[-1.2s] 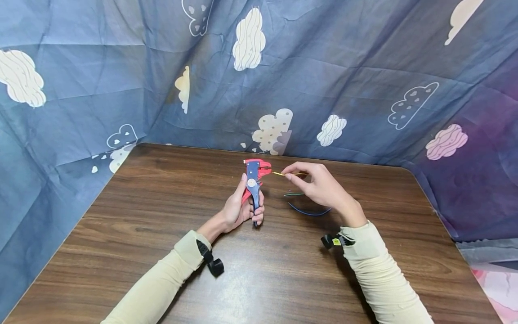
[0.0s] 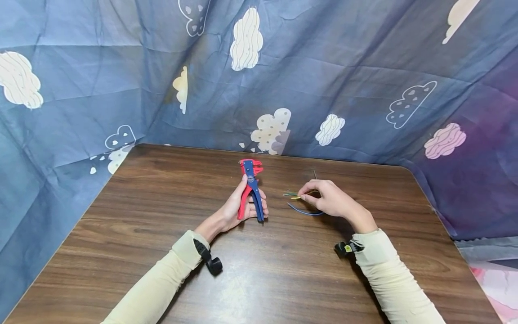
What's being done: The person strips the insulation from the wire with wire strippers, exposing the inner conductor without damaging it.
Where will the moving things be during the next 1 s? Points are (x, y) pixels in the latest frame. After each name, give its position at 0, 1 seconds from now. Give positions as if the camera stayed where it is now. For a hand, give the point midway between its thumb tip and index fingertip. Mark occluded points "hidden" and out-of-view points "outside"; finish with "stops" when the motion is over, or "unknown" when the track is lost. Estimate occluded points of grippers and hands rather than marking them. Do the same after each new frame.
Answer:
left hand: (264, 187) (256, 195)

